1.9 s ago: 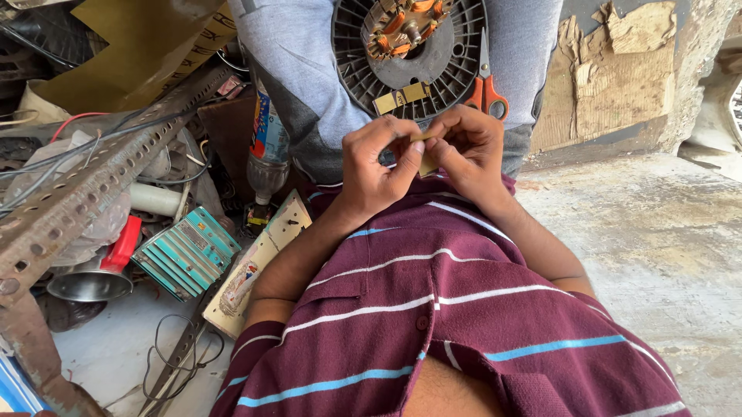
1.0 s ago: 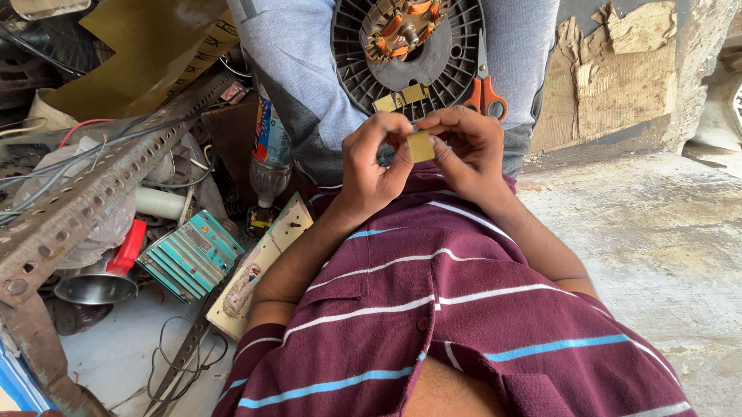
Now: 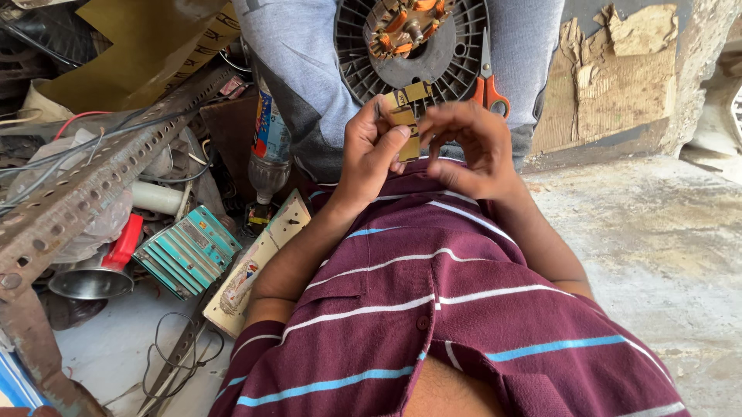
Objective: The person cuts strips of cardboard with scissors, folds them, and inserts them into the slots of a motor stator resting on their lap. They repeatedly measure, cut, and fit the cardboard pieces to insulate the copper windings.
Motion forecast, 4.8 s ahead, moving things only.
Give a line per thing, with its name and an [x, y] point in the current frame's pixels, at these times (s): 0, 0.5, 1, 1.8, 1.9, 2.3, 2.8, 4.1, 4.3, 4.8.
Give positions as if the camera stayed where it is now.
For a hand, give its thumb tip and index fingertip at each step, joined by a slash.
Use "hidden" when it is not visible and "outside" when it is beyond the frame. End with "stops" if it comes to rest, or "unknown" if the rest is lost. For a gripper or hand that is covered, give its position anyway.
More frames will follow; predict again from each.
small folded olive cardboard strip: [406, 132] [420, 129] [425, 136] [417, 130] [416, 131] [422, 72] [450, 40] [448, 10] [447, 1] outside
motor stator with copper windings and shaft: [408, 25] [408, 25] [408, 25] [408, 25] [408, 25] [391, 24] [395, 38] [408, 74] [409, 76] [374, 57]
left hand: [406, 127]/[399, 132] [409, 140]/[413, 118] [410, 138]/[410, 132] [411, 140]/[409, 137] [413, 139]/[411, 136] [374, 46]/[353, 3] [397, 54]/[371, 8] [393, 42]/[397, 30] [391, 36]/[390, 22] [361, 18]/[359, 4]
right hand: [433, 167]/[433, 118] [426, 142]/[440, 119] [420, 147]/[434, 121] [420, 136]/[424, 127] [420, 134]/[424, 129] [429, 71]/[436, 70] [459, 38]/[468, 34] [453, 8]/[457, 23] outside/[453, 14] outside/[482, 3]

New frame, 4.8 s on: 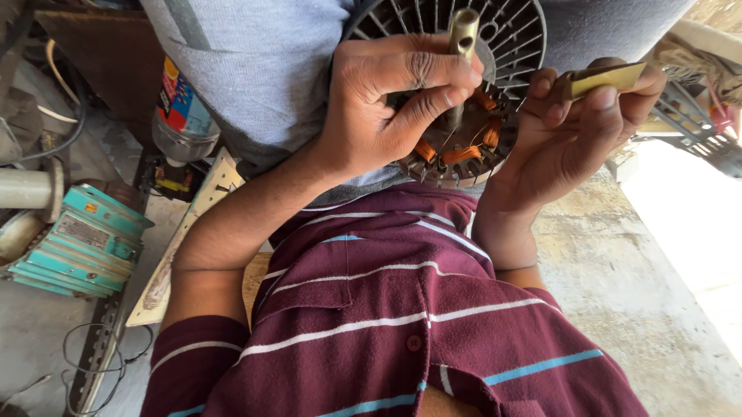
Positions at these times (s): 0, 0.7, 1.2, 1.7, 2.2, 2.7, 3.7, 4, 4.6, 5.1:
small folded olive cardboard strip: [605, 80] [550, 77] [549, 75] [548, 76] [551, 78] [555, 74] [561, 73] stops
left hand: [468, 89]/[480, 75] [478, 128]/[507, 114] [486, 122]/[478, 116] [480, 111]/[474, 107] [481, 107]/[472, 104] [476, 104]/[472, 97] [478, 102]/[472, 102] [473, 100]/[472, 100] [470, 102]/[471, 100] [471, 96]/[480, 92]
right hand: [608, 96]/[608, 99] [556, 82]/[567, 90] [558, 79]/[567, 88] [557, 81]/[559, 95] [561, 82]/[575, 83] [567, 81]/[577, 81] stops

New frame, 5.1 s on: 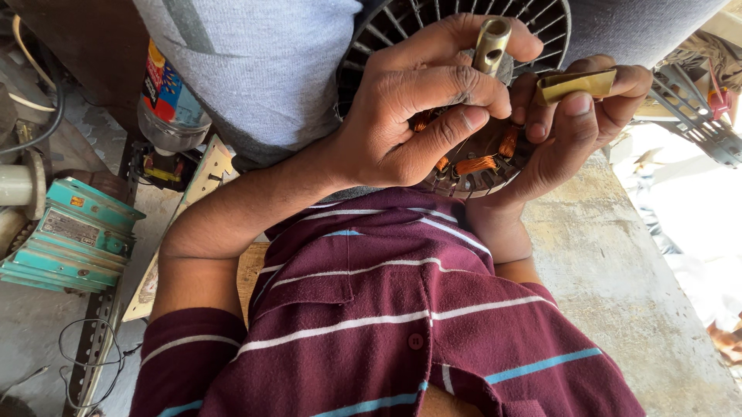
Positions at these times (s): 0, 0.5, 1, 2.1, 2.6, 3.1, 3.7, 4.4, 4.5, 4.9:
small folded olive cardboard strip: [579, 85] [577, 83] [579, 82] [582, 81] [585, 85] [567, 118] [552, 113] [589, 65] [631, 84] [522, 199]
motor stator with copper windings and shaft: [472, 142] [470, 141] [472, 140] [477, 140] [481, 140] [482, 130] [490, 128] [489, 143] [500, 141] [478, 122]
left hand: [491, 117]/[500, 112] [498, 164]/[503, 108] [497, 161]/[503, 105] [512, 115]/[515, 102] [509, 109]/[539, 77] [519, 172]/[555, 181] [508, 194]/[553, 206] [537, 127]/[563, 112] [530, 108]/[552, 85] [509, 81]/[528, 42]
right hand: [586, 93]/[597, 96] [584, 93]/[583, 108] [584, 94]/[592, 103] [590, 90]/[597, 92] [593, 96]/[601, 93] [581, 124]/[594, 106] [569, 119]/[586, 100] [593, 78]/[603, 76] [620, 92]/[635, 92] [525, 208]/[542, 210]

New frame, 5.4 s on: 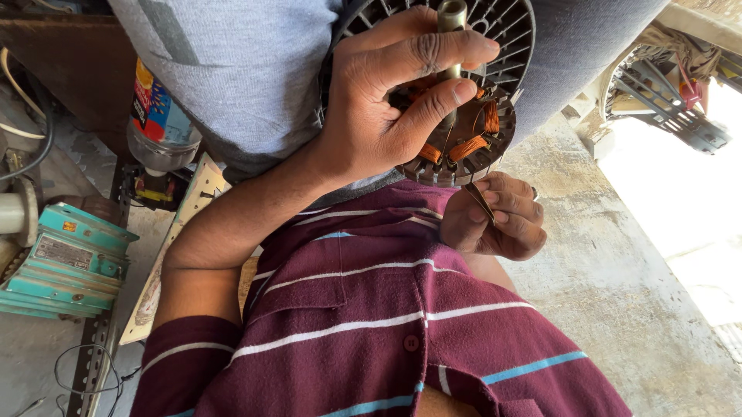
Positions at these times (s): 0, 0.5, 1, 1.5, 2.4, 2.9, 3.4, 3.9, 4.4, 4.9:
small folded olive cardboard strip: [481, 203] [479, 203] [476, 202] [478, 201] [482, 175] [535, 201] [538, 201] [537, 210] [534, 203] [534, 197]
motor stator with copper windings and shaft: [452, 130] [459, 132] [461, 132] [463, 133] [454, 132] [493, 166] [500, 183] [516, 202] [524, 212] [525, 212]
left hand: [474, 88]/[486, 51] [478, 88]/[491, 53] [475, 88]/[491, 55] [479, 89]/[490, 60] [464, 52]/[471, 23] [500, 226]/[487, 130] [499, 218]/[501, 144] [486, 238]/[496, 171] [469, 248]/[501, 171] [456, 242]/[501, 168]
right hand: [480, 212]/[504, 217] [479, 205]/[497, 213] [475, 204]/[494, 212] [479, 203]/[497, 212] [487, 179]/[506, 186] [542, 214]/[565, 218] [538, 209]/[566, 215] [539, 206]/[561, 225] [532, 201]/[541, 223] [535, 197]/[536, 218]

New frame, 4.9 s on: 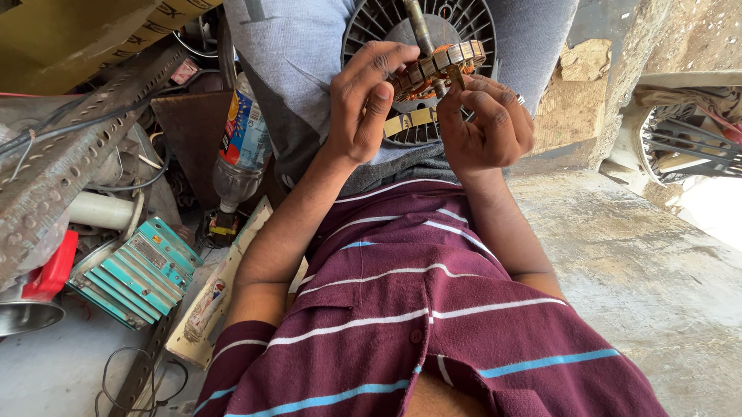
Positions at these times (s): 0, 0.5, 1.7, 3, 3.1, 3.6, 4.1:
small folded olive cardboard strip: [456, 76] [455, 74] [477, 137] stops
motor stator with copper windings and shaft: [436, 67] [436, 66] [423, 85] stops
left hand: [386, 84]/[416, 51] [391, 83]/[414, 55] [412, 131]/[419, 113] stops
right hand: [458, 79]/[466, 94] [459, 76]/[471, 82] [477, 138]/[496, 144] [482, 134]/[503, 143] stops

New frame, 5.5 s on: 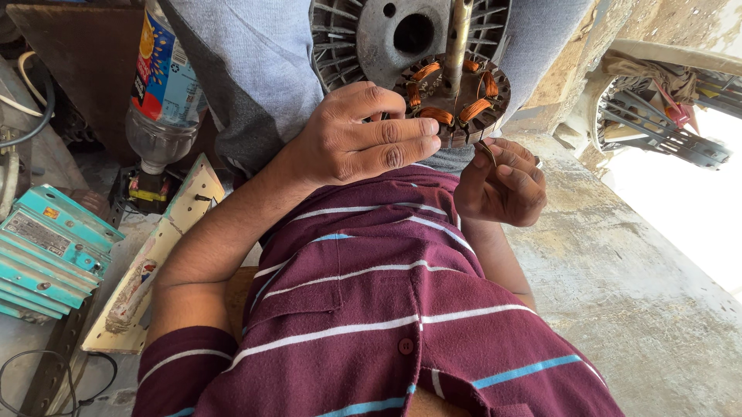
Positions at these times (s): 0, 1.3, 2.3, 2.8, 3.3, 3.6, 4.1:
small folded olive cardboard strip: [487, 153] [500, 139] [482, 101] [488, 94] hidden hidden hidden
motor stator with copper windings and shaft: [450, 98] [456, 97] [470, 90] [477, 86] [455, 99] [452, 106] [418, 108]
left hand: [426, 156]/[438, 146] [428, 125]/[428, 103] [465, 83]/[477, 38] [472, 75]/[482, 58] [460, 99]/[468, 86] [449, 84]/[473, 67] [453, 91]/[464, 64]
right hand: [488, 151]/[508, 168] [504, 143]/[534, 157] [485, 99]/[504, 120] [478, 98]/[496, 103] [470, 120]/[489, 122] [475, 114]/[483, 98] [457, 89]/[469, 77]

